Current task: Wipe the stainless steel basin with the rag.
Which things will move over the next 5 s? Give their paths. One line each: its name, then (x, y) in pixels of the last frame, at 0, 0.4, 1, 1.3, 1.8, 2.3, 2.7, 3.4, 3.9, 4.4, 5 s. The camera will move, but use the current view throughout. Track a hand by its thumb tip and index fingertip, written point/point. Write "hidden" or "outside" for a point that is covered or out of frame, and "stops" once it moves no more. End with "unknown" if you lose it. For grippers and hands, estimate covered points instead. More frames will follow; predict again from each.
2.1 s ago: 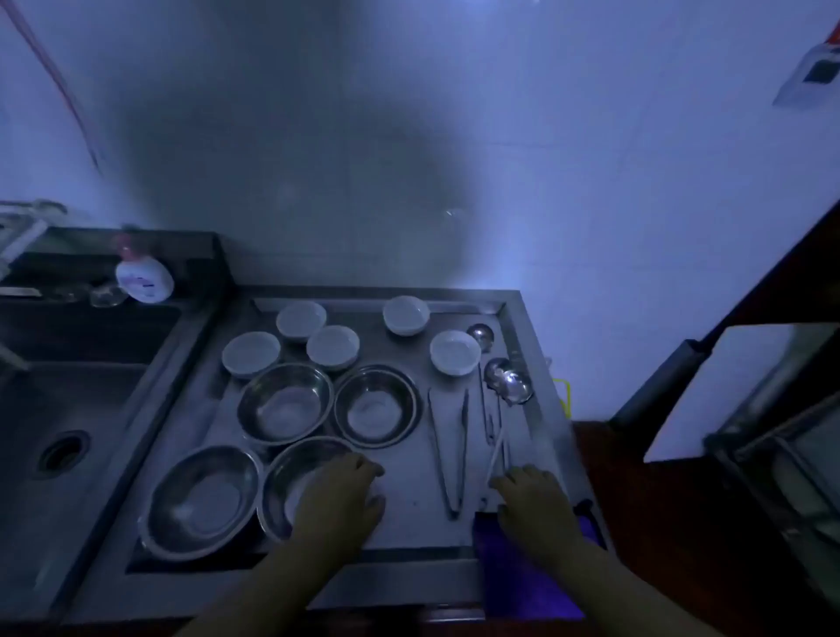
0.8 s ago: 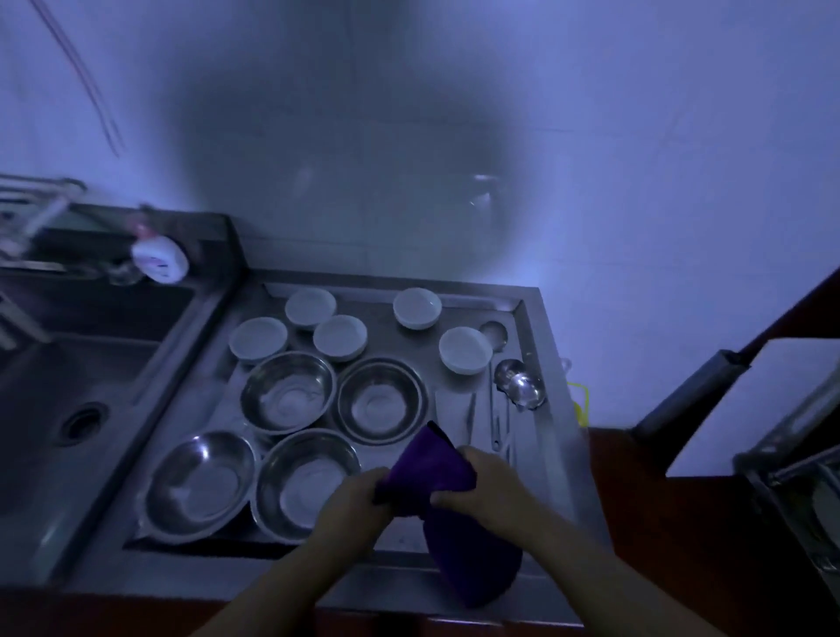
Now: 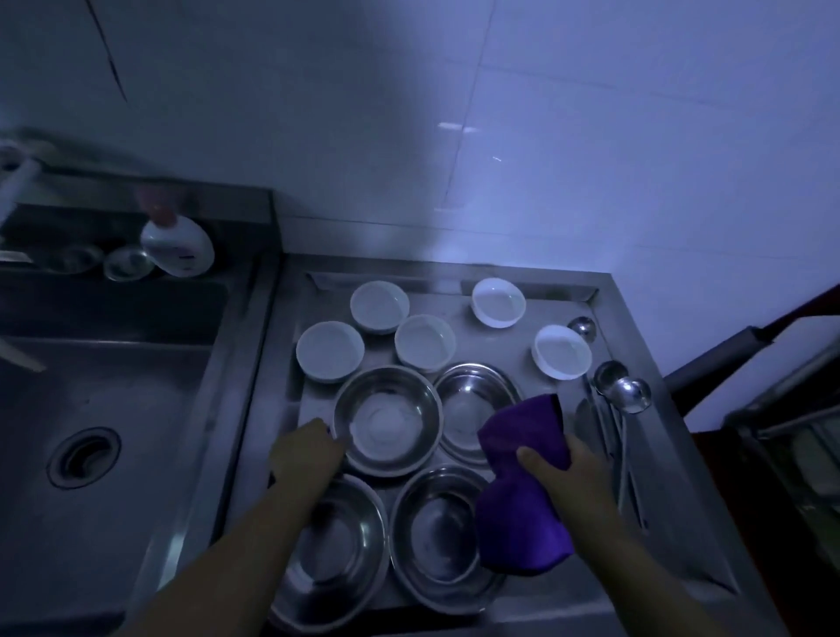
purple rag: (522, 486) (507, 500) (497, 425) (454, 300) (343, 354) (379, 336) (353, 371) (478, 322) (467, 358) (485, 368) (493, 397)
stainless steel basin: (387, 420) (383, 423) (358, 310) (374, 267) (356, 247) (359, 225) (363, 218) (399, 233) (393, 246) (392, 314) (423, 296)
left hand: (346, 431)/(325, 446) (333, 428)/(321, 439) (287, 344)/(290, 365) (291, 340)/(287, 338) (269, 339)/(284, 294) (246, 295)/(243, 229) (248, 293)/(244, 226) (241, 320)/(274, 245) (221, 269)/(231, 248) (220, 371)/(226, 356) (260, 374)/(295, 347)
right hand: (518, 451)/(530, 442) (502, 469)/(514, 455) (499, 375)/(517, 373) (429, 341)/(457, 314) (326, 445)/(296, 364) (306, 420)/(294, 317) (290, 462)/(263, 331) (389, 371)/(385, 344) (384, 390)/(381, 373) (451, 415)/(429, 411) (427, 437)/(407, 424)

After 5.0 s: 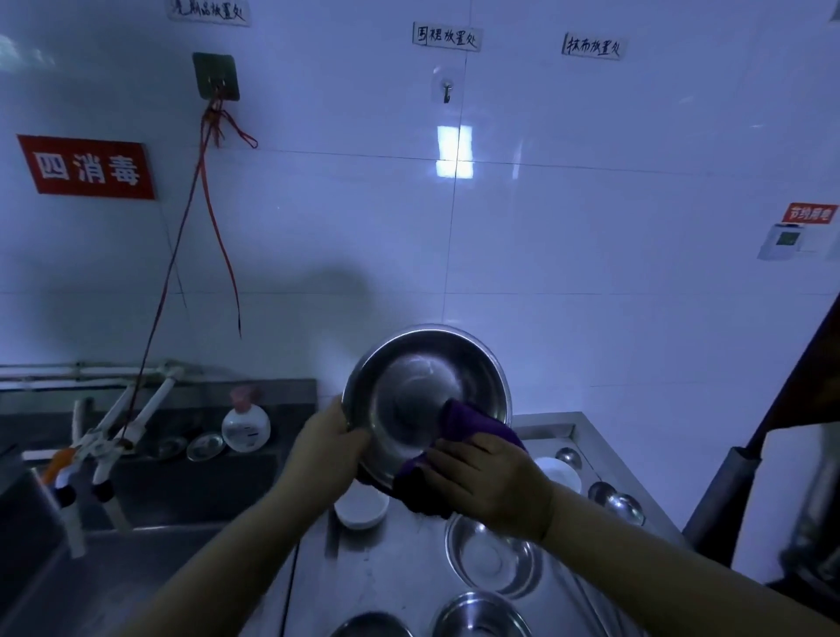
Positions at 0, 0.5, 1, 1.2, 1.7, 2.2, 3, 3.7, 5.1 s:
purple rag: (459, 440) (445, 445) (447, 442) (441, 452) (454, 470) (452, 442) (476, 431) (490, 422) (442, 464)
stainless steel basin: (425, 410) (422, 397) (414, 392) (410, 399) (404, 434) (409, 427) (428, 454) (441, 461) (431, 422)
left hand: (361, 440)/(377, 423) (378, 441)/(381, 425) (370, 426)/(367, 406) (384, 439)/(364, 408) (346, 439)/(364, 404) (355, 450)/(369, 397) (376, 469)/(392, 426) (381, 461)/(410, 413) (396, 516)/(404, 471)
right hand: (435, 470)/(425, 464) (409, 466)/(405, 453) (417, 444)/(416, 443) (404, 463)/(402, 454) (457, 504)/(422, 487) (428, 436)/(416, 411) (418, 438)/(413, 427) (432, 426)/(426, 428) (439, 483)/(433, 466)

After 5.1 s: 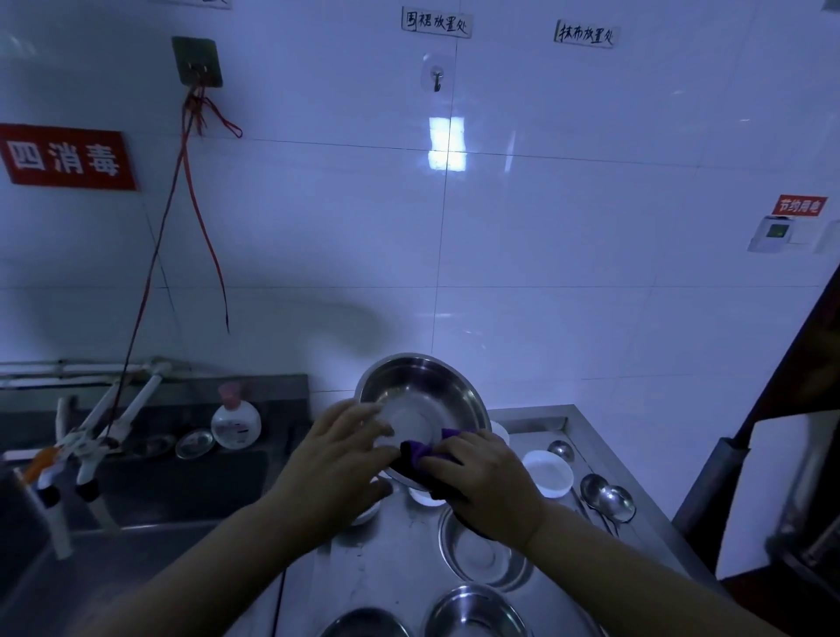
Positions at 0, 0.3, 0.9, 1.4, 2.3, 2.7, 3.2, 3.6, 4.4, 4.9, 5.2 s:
purple rag: (433, 460) (456, 429) (406, 430) (419, 412) (421, 432) (427, 398) (396, 403) (424, 414) (448, 418) (384, 399) (386, 418)
stainless steel basin: (421, 418) (386, 436) (411, 414) (400, 423) (389, 397) (392, 402) (374, 374) (366, 383) (379, 402) (374, 430) (356, 436)
left hand: (386, 514)/(395, 468) (368, 462)/(368, 468) (344, 384)/(398, 414) (362, 386)/(389, 398) (326, 379)/(364, 386) (339, 380)/(372, 390) (329, 360)/(371, 364) (330, 370)/(375, 374) (313, 374)/(344, 382) (339, 383)/(350, 415) (330, 398)/(335, 417)
right hand: (430, 479)/(424, 462) (452, 437)/(458, 404) (384, 448)/(385, 412) (424, 371)/(420, 355) (430, 430)/(405, 401) (435, 374)/(420, 338) (372, 434)/(362, 404) (417, 418)/(407, 397) (454, 381)/(429, 353) (392, 384)/(377, 363) (399, 376)/(379, 354)

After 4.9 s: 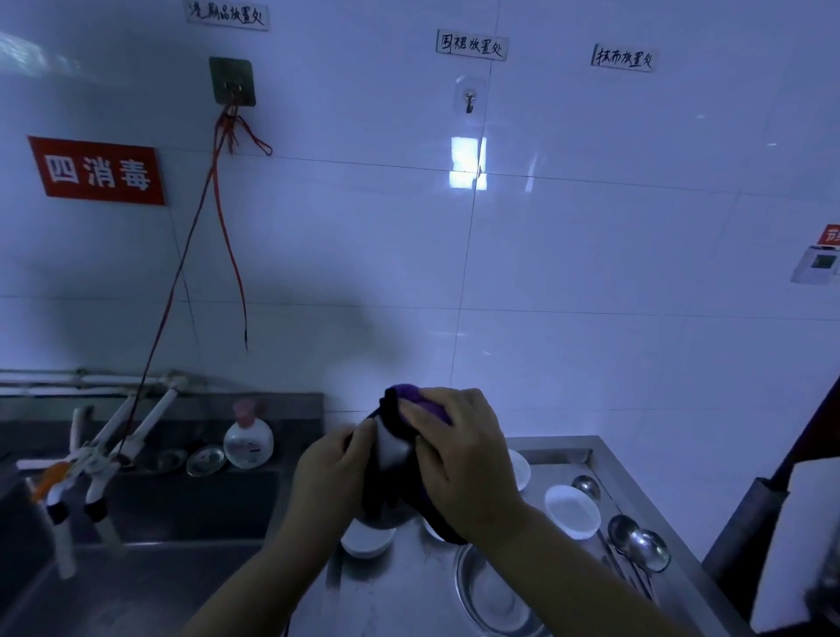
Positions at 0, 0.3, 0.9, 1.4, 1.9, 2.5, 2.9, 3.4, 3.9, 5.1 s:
purple rag: (413, 440) (414, 459) (409, 572) (414, 604) (447, 613) outside outside outside (631, 594) (546, 480)
stainless steel basin: (396, 466) (376, 473) (284, 504) (276, 544) (280, 554) stops
stainless steel basin: outside outside outside outside outside outside outside outside (564, 488) (546, 470)
left hand: (365, 419)/(374, 454) (356, 438)/(358, 456) (263, 504)/(255, 509) (238, 635)/(251, 612) outside/(253, 619) outside outside (478, 633)/(478, 636) (477, 494)/(479, 518) (474, 479)/(491, 435)
right hand: (423, 424)/(406, 399) (429, 413)/(408, 388) (409, 515)/(400, 500) (428, 564)/(417, 538) (460, 568)/(461, 542) outside/(625, 613) outside outside/(661, 606) (627, 556)/(644, 536) (538, 514)/(526, 488)

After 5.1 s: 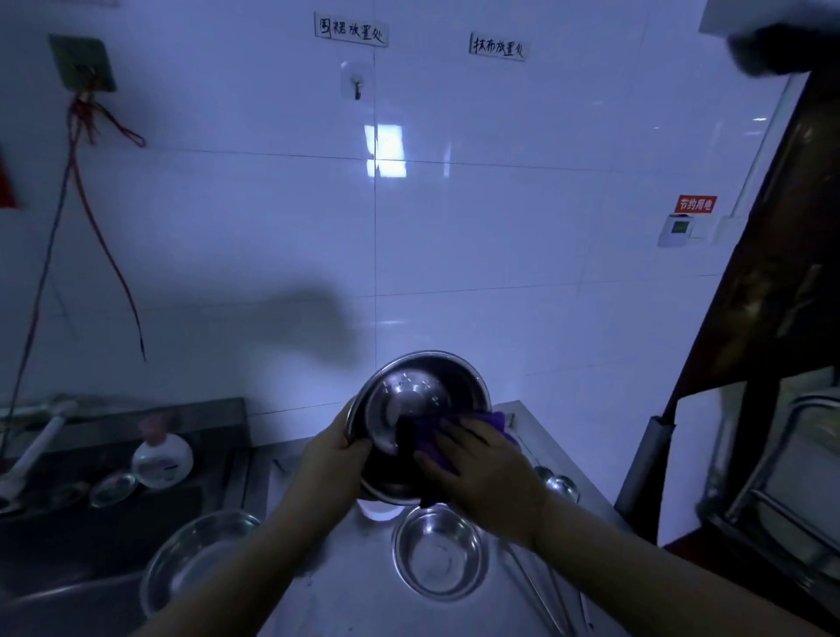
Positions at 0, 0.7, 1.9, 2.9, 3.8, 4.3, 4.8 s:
purple rag: (444, 440) (439, 457) (351, 512) (368, 522) (379, 479) (364, 495) (388, 465)
stainless steel basin: (419, 427) (409, 444) (350, 478) (335, 526) (345, 502) (364, 495) (355, 514)
left hand: (370, 449)/(385, 406) (354, 451)/(391, 422) (296, 485)/(326, 457) (282, 509)/(297, 514) (295, 516)/(326, 454) (293, 517)/(332, 467) (293, 509)/(340, 464)
right hand: (438, 472)/(425, 451) (417, 484)/(408, 479) (303, 566)/(292, 528) (355, 579)/(341, 566) (374, 515)/(342, 511) (313, 537)/(301, 503) (364, 499)/(346, 499)

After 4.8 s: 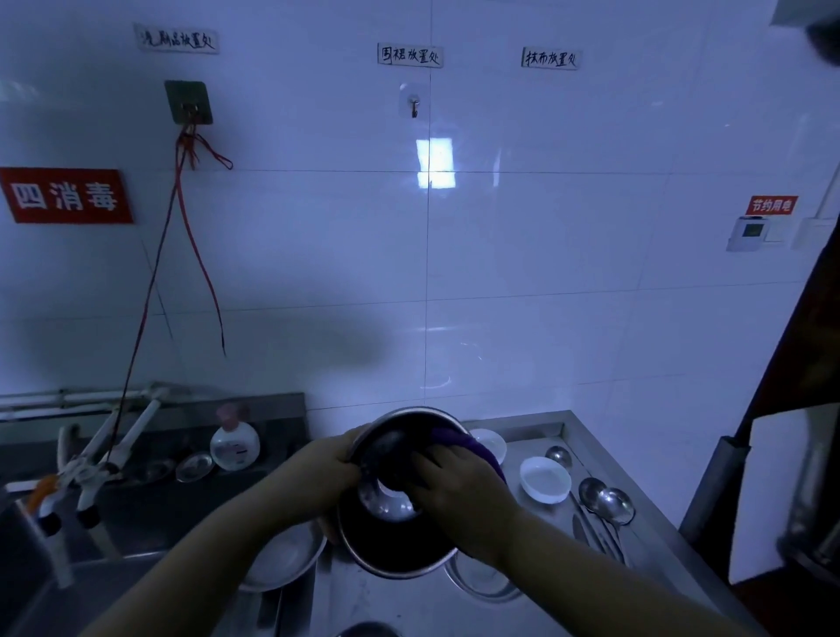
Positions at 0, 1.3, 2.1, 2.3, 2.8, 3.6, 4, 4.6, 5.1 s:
purple rag: (440, 453) (427, 502) (415, 458) (402, 462) (397, 459) (428, 455) (397, 460) (424, 467) (431, 476)
stainless steel basin: (411, 493) (396, 470) (386, 486) (387, 473) (386, 486) (387, 447) (379, 451) (392, 486) (386, 455)
left hand: (357, 483)/(398, 446) (353, 471)/(336, 414) (364, 473)/(374, 479) (332, 439)/(381, 461) (358, 437)/(390, 445) (326, 435)/(376, 442) (326, 442)/(378, 460) (334, 441)/(363, 459) (326, 427)/(373, 443)
right hand: (418, 482)/(401, 481) (408, 543)/(417, 531) (394, 472)/(407, 406) (366, 518)/(381, 446) (387, 452)/(378, 435) (417, 434)/(427, 384) (370, 514)/(352, 470) (399, 434)/(381, 405) (435, 444)/(433, 404)

